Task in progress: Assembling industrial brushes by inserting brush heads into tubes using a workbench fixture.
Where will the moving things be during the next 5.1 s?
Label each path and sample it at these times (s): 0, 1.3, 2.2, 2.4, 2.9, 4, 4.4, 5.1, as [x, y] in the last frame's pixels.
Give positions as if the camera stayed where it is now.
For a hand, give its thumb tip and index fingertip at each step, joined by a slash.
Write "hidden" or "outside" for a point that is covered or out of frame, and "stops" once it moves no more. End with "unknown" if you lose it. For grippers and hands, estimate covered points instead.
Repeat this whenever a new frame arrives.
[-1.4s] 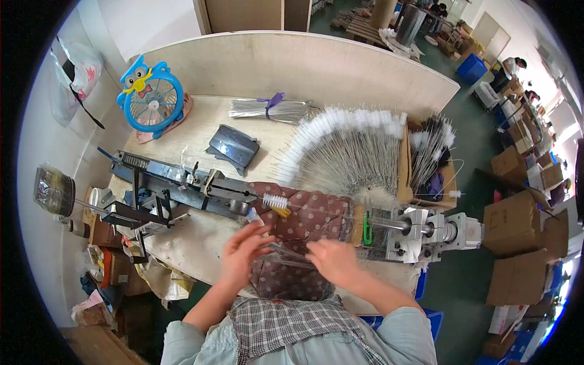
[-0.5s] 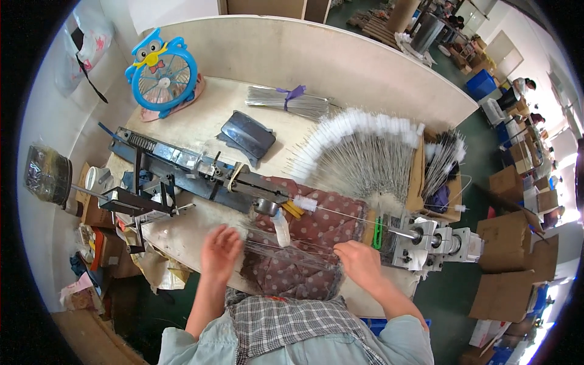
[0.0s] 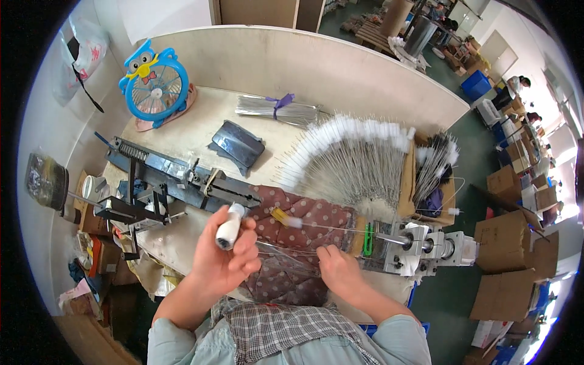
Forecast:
white-wrapped clamp lever handle: [230, 228] [217, 221] [262, 234] [250, 227] [255, 230] [255, 230] hidden hidden
small yellow bristle clip: [279, 215] hidden [276, 214] [273, 215] [279, 231] [323, 218] [294, 196] [282, 209]
white-bristled wire brush: hidden hidden hidden hidden hidden [312, 211] [277, 203] [273, 205]
thin metal wire stem: [287, 250] [326, 221] hidden hidden [314, 217] hidden hidden hidden
left hand: [224, 208]/[242, 228] [267, 248]/[267, 242] [268, 224]/[270, 226] [267, 235]/[261, 233] [166, 219]/[175, 223] [308, 217]/[314, 222] [277, 211]/[283, 214] [255, 205]/[275, 205]
right hand: [325, 263]/[320, 253] [277, 216]/[280, 210] [294, 233]/[290, 223] [281, 229]/[281, 219] [284, 236]/[287, 227] [332, 223]/[330, 215] [305, 200]/[306, 193] [279, 215]/[284, 199]

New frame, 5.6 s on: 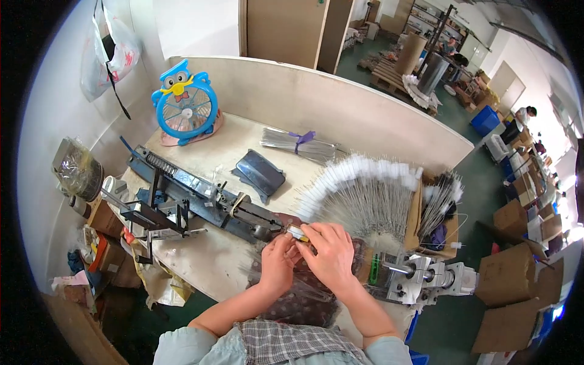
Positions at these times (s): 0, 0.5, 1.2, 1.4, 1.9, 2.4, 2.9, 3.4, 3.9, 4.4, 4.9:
left hand: [287, 236]/[295, 236] [298, 237]/[302, 236] [297, 238]/[299, 236] [287, 231]/[297, 234] [288, 236]/[294, 234] [294, 238]/[295, 234] [281, 235]/[292, 235] [289, 236]/[294, 234] [293, 236]/[296, 235] [293, 238]/[296, 235] [269, 232]/[288, 238]
right hand: [303, 244]/[306, 228] [326, 252]/[331, 239] [327, 251]/[329, 247] [314, 247]/[321, 232] [303, 243]/[303, 230] [307, 246]/[305, 232] [296, 243]/[297, 227] [305, 245]/[306, 232] [306, 245]/[307, 233] [307, 245]/[307, 233] [314, 254]/[318, 244]

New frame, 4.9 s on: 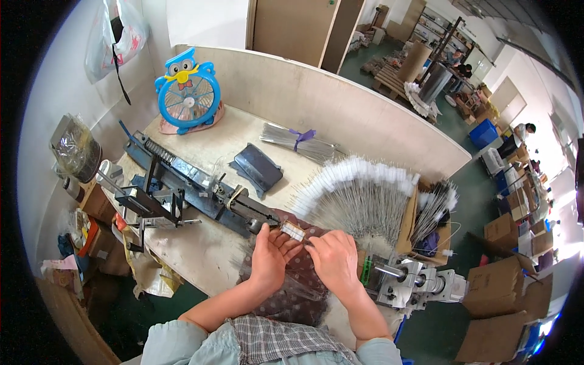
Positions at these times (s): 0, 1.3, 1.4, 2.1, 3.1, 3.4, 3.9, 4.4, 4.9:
white-wrapped clamp lever handle: hidden [251, 234] [251, 234] [251, 234] [251, 234] [251, 234] [279, 251] [272, 243] [270, 244]
small yellow bristle clip: [294, 229] [290, 236] [290, 236] [290, 236] [290, 236] [290, 236] [290, 236] [287, 234] [290, 250]
thin metal wire stem: hidden [289, 279] [289, 279] [322, 285] [324, 251] [331, 248] [331, 246] [330, 248] hidden
left hand: [265, 225]/[283, 233] [167, 243]/[173, 243] [182, 245]/[188, 245] [255, 244]/[270, 257] [311, 256]/[317, 247] [248, 251]/[251, 249] [279, 249]/[263, 255] [276, 255]/[272, 251] [181, 223]/[189, 228]
right hand: [309, 250]/[314, 240] [326, 287]/[329, 284] [327, 286]/[329, 284] [362, 290]/[359, 279] [332, 255]/[336, 249] [283, 229]/[287, 226] [286, 227]/[288, 224] [290, 241]/[290, 233] [290, 255]/[297, 250]

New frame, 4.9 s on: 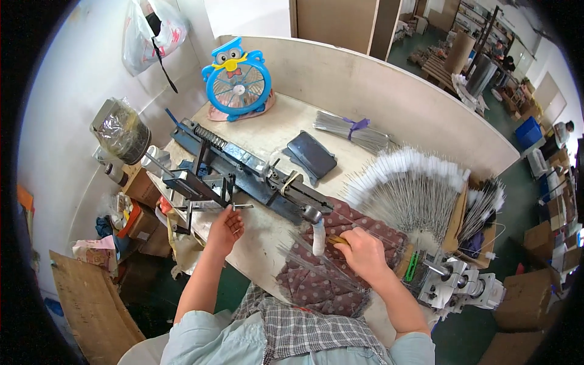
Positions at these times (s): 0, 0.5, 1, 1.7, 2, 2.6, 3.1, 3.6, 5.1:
small yellow bristle clip: [339, 241] [369, 226] [380, 239] [350, 223] [350, 223] [344, 216] [343, 218] [346, 216] [346, 238]
white-bristled wire brush: hidden [336, 231] [375, 231] [343, 217] [345, 216] [345, 216] [342, 218] [345, 219] [355, 221]
left hand: [228, 208]/[236, 214] [325, 235]/[328, 240] [365, 235]/[368, 238] [336, 219]/[346, 227] [322, 212]/[342, 216] [337, 220]/[340, 219] [336, 221]/[342, 219] [336, 218]/[342, 220] [299, 235]/[303, 226]
right hand: [338, 246]/[346, 241] [379, 232]/[380, 222] [386, 243]/[385, 234] [354, 219]/[356, 216] [344, 227]/[351, 212] [353, 232]/[356, 220] [350, 231]/[351, 216] [352, 230]/[356, 215] [361, 283]/[363, 280]

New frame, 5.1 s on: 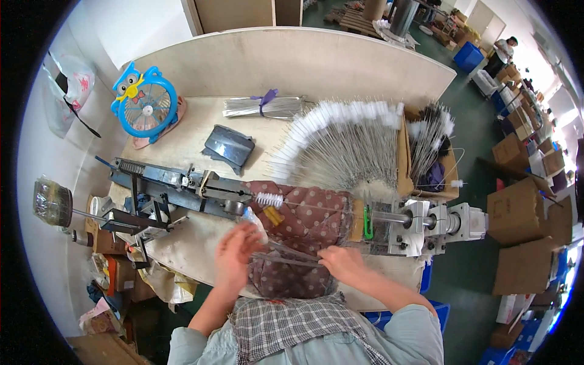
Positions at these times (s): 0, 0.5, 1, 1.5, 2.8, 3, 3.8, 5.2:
white-wrapped clamp lever handle: [255, 224] [255, 224] [269, 233] [219, 219] [263, 231] [264, 229] [258, 227] hidden
small yellow bristle clip: [273, 215] [273, 215] [273, 215] [273, 215] [273, 215] [273, 215] [282, 230] [286, 199]
thin metal wire stem: hidden [296, 246] [308, 249] [387, 139] [314, 210] [321, 211] [314, 203] hidden
left hand: [235, 231]/[240, 221] [128, 254]/[137, 255] [275, 226]/[283, 228] [289, 253]/[302, 257] [250, 219]/[254, 227] [262, 222]/[257, 233] [189, 227]/[197, 229] [267, 206]/[273, 208]
right hand: [320, 258]/[322, 253] [332, 252]/[336, 249] [336, 253]/[337, 250] [396, 208]/[393, 199] [258, 202]/[260, 199] [263, 203]/[264, 199] [290, 231]/[289, 221] [301, 203]/[300, 194]

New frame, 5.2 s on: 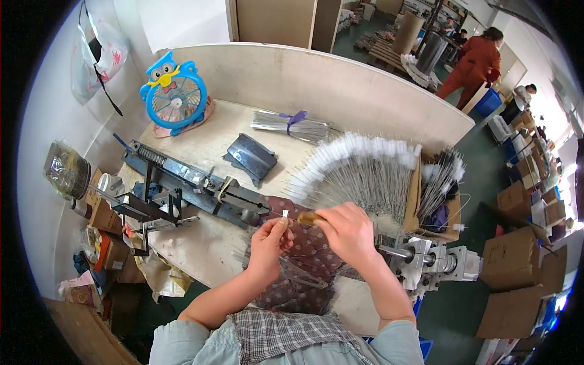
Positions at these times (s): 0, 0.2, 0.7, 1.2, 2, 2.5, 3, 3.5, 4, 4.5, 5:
small yellow bristle clip: [308, 218] [289, 210] [298, 215] [288, 213] [288, 214] [294, 216] [292, 212] [291, 213] [293, 218] [288, 226] [288, 226]
left hand: [285, 221]/[290, 224] [284, 220]/[289, 224] [272, 214]/[293, 218] [284, 219]/[288, 218] [275, 218]/[286, 217] [275, 217]/[288, 217] [286, 219]/[289, 218] [284, 219]/[288, 217] [259, 216]/[286, 216] [215, 239]/[219, 229] [134, 237]/[142, 237]
right hand: [319, 224]/[320, 216] [297, 215]/[298, 208] [295, 223]/[300, 211] [295, 226]/[293, 212] [291, 228]/[289, 211] [290, 224]/[294, 206] [300, 227]/[299, 213] [298, 229]/[297, 214] [314, 239]/[316, 230] [333, 269]/[332, 263] [344, 272]/[340, 267]

